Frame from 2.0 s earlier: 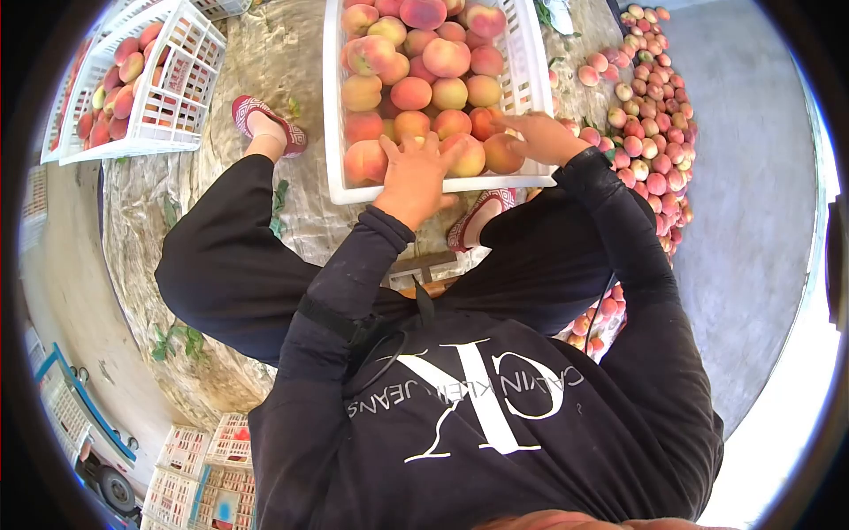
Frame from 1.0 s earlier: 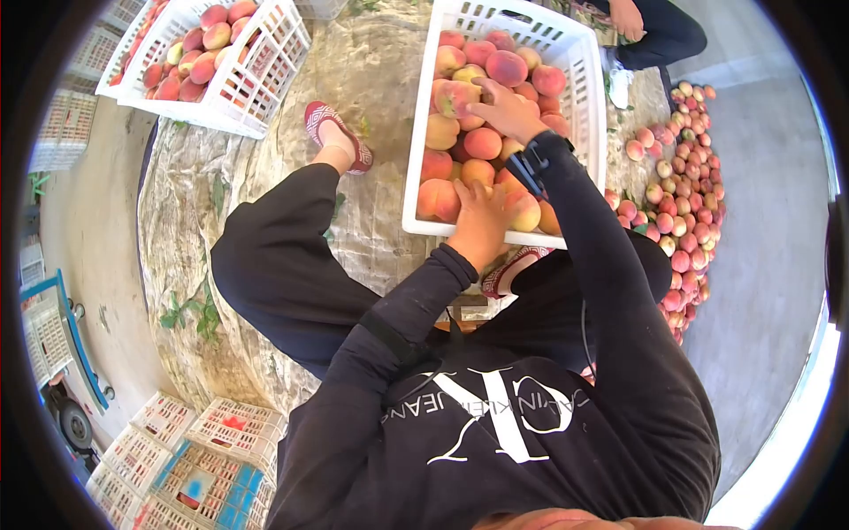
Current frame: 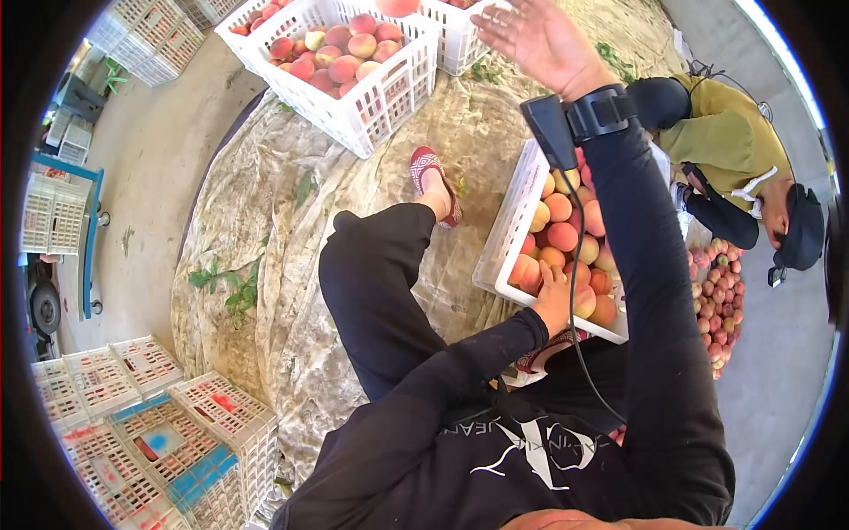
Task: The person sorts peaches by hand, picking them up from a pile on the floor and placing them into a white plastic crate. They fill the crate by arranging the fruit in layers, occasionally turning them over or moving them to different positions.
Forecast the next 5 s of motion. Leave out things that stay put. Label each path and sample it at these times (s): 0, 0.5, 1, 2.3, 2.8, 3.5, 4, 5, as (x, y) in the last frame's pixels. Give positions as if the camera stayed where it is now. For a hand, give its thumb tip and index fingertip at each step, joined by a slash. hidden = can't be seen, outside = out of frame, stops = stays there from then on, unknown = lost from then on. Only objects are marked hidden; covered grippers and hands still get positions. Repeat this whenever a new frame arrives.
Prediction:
large pink peach: (597, 219) (597, 219) (587, 212) (546, 235) (537, 239) stops
left hand: (568, 307)/(585, 286) (559, 318)/(589, 287) (559, 316)/(588, 285) (558, 317)/(580, 289) (557, 315)/(583, 288) (560, 318)/(573, 290) (556, 326)/(581, 291) (556, 326)/(577, 292)
right hand: outside/(495, 1) (628, 223)/(633, 210) (585, 218)/(590, 193) (557, 220)/(536, 228) (540, 240)/(540, 229) (537, 248)/(541, 223) (581, 220)/(583, 201) (541, 229)/(537, 223)

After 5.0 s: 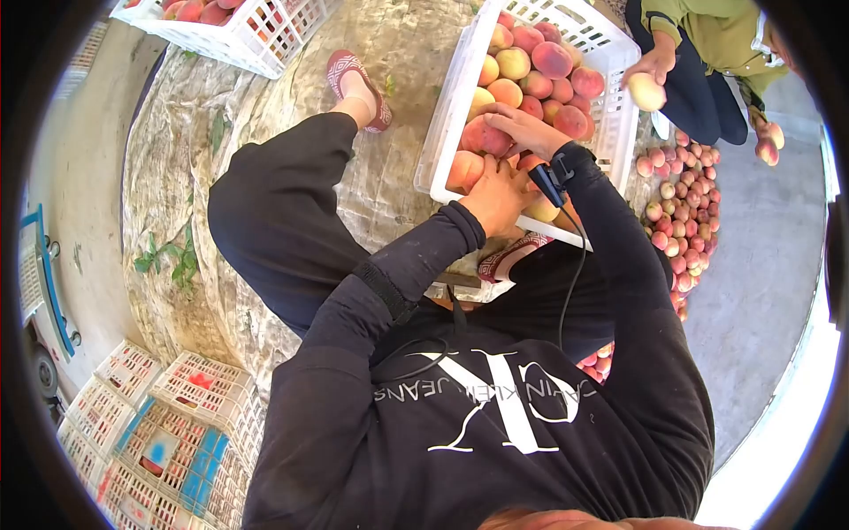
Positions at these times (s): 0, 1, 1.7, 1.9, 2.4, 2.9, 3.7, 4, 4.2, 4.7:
pale orange peach: hidden (517, 97) (531, 126) (520, 143) stops
red and cream peach: hidden hidden hidden hidden hidden (544, 103) (554, 155) (548, 164) (551, 163) (559, 168)
left hand: (516, 233)/(537, 192) (517, 230)/(538, 189) (516, 229)/(553, 186) (516, 230)/(553, 185) (524, 205)/(543, 151) (523, 165)/(532, 135) (527, 160)/(530, 139) (525, 162)/(534, 137) (530, 167)/(544, 129) (559, 198)/(572, 155)
right hand: (484, 120)/(480, 114) (508, 115)/(508, 94) (549, 107)/(518, 114) (533, 125)/(513, 136) (530, 136)/(516, 132) (563, 125)/(559, 110) (574, 140)/(551, 149) (566, 155)/(559, 146) (566, 157)/(559, 144) (581, 133)/(577, 119)

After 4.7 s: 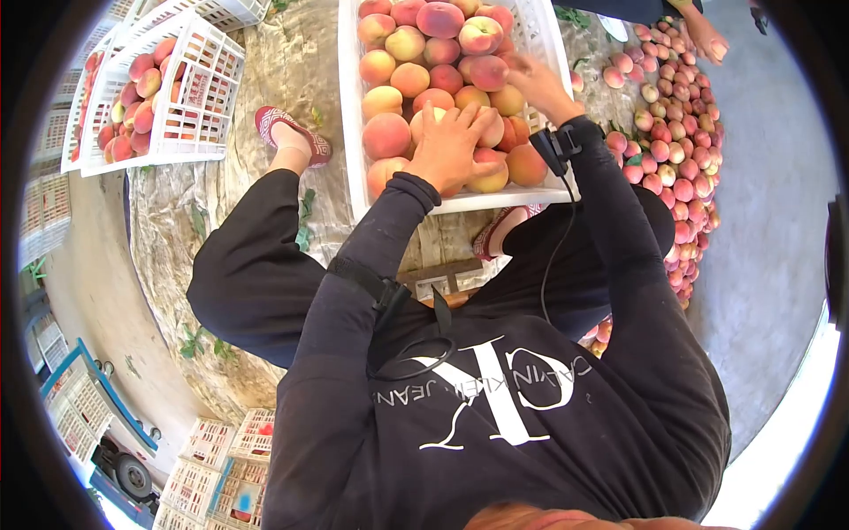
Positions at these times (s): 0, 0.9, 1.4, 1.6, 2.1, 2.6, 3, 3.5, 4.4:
dark red and yellow peach: (480, 36) (517, 112) (513, 122) (515, 116) (512, 115) (518, 120) (522, 125) (528, 130) hidden
large blush peach: hidden hidden hidden hidden hidden hidden hidden (436, 75) (403, 84)
right hand: (495, 81)/(490, 67) (513, 109)/(519, 89) (514, 145)/(514, 100) (514, 135)/(511, 96) (511, 136)/(509, 101) (503, 136)/(507, 110) (501, 135)/(489, 100) (224, 199)/(208, 161) (413, 100)/(401, 64)

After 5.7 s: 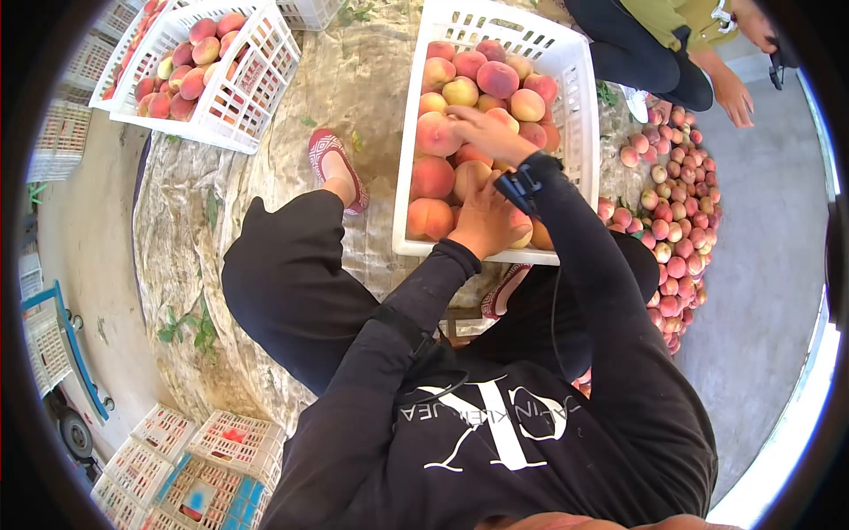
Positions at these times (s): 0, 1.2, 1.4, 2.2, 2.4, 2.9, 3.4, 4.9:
pale orange peach: (500, 123) hidden hidden (468, 116) (476, 136) (483, 133) hidden (468, 125)
red peach: (531, 136) (531, 136) (531, 136) (531, 136) (531, 136) (531, 136) (528, 137) (513, 150)
pink-orange peach: (527, 105) (527, 105) (527, 105) (527, 105) (527, 105) (527, 105) (527, 105) (510, 116)
left hand: (526, 225)/(524, 189) (528, 224)/(522, 194) (524, 226)/(522, 196) (521, 222)/(517, 183) (522, 223)/(518, 180) (480, 163)/(488, 120) (487, 153)/(499, 119) unknown
right hand: (454, 124)/(451, 105) (436, 136)/(424, 102) (430, 110)/(436, 103) (464, 97)/(469, 99) (474, 134)/(478, 114) (476, 152)/(483, 109) (538, 131)/(545, 118) (500, 122)/(501, 105)

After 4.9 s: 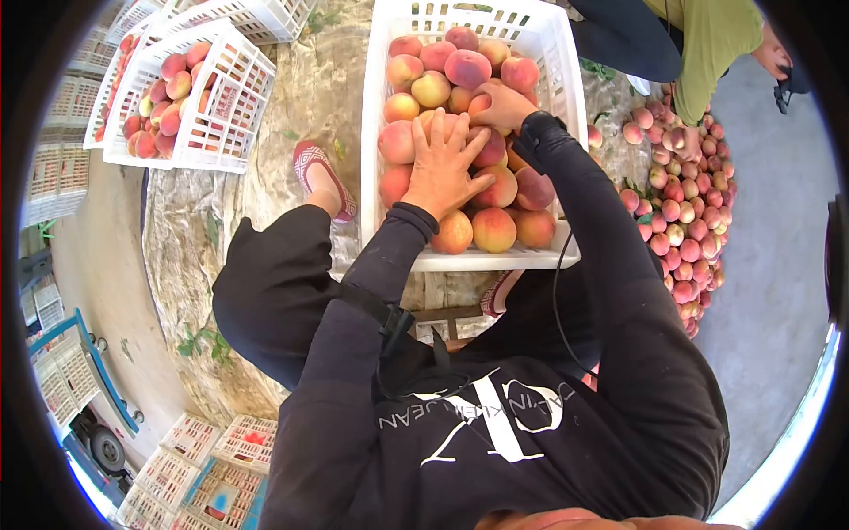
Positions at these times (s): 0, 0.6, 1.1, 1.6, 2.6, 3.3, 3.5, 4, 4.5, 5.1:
pink-orange peach: (484, 107) (516, 142) (522, 147) stops
rosy peach: (519, 74) (519, 74) (519, 74) (519, 74) (483, 90) (402, 100) stops
purplish red peach: (467, 69) (467, 69) (467, 69) (467, 69) (467, 69) (456, 67) (463, 69) (446, 86) (447, 93) (472, 96)
right hand: (474, 116)/(476, 95) (507, 161)/(503, 123) (524, 120)/(518, 107) (520, 117)/(512, 99) (472, 77)/(471, 72) (440, 79)/(425, 53) (455, 83)/(457, 56) (433, 99)/(443, 64) (452, 80)/(454, 77) (475, 72)/(477, 70)

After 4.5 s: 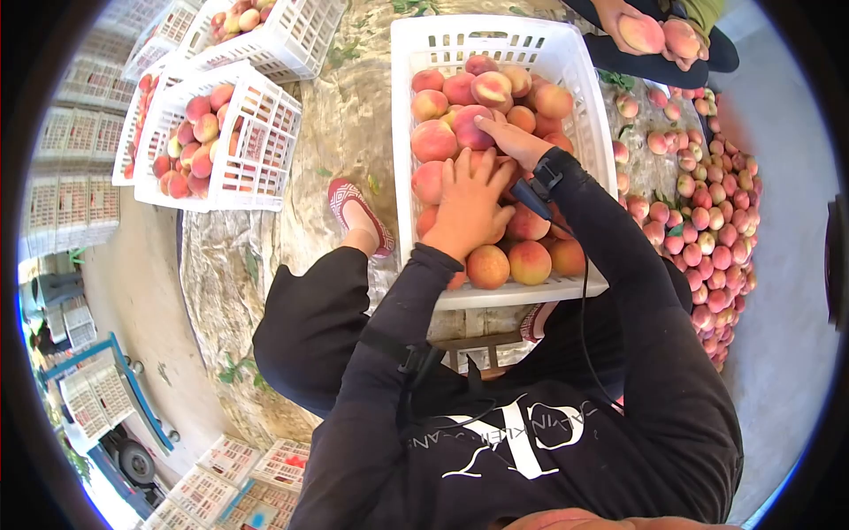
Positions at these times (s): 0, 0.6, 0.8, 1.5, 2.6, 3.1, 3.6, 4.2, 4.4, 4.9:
yellow peach with red patch: (492, 89) (492, 89) (488, 87) (510, 135) (520, 142) (519, 144) (519, 144) (519, 144) (519, 144) hidden
orange peach: (552, 101) (552, 101) (552, 101) (552, 101) (552, 101) (544, 104) (544, 131) (542, 132) (545, 132) (551, 134)
left hand: (510, 205)/(507, 159) (490, 147)/(490, 106) (488, 145)/(489, 107) (488, 145)/(489, 109) (528, 160)/(511, 118) (525, 156)/(508, 121) (524, 157)/(509, 122) (516, 151)/(519, 127) (529, 153)/(530, 124) (549, 173)/(546, 124)
right hand: (477, 115)/(478, 110) (499, 104)/(500, 100) (474, 92)/(481, 79) (512, 148)/(511, 113) (528, 135)/(518, 116) (544, 108)/(541, 88) (541, 152)/(538, 113) (545, 151)/(543, 106) (551, 143)/(545, 114) (565, 175)/(564, 125)

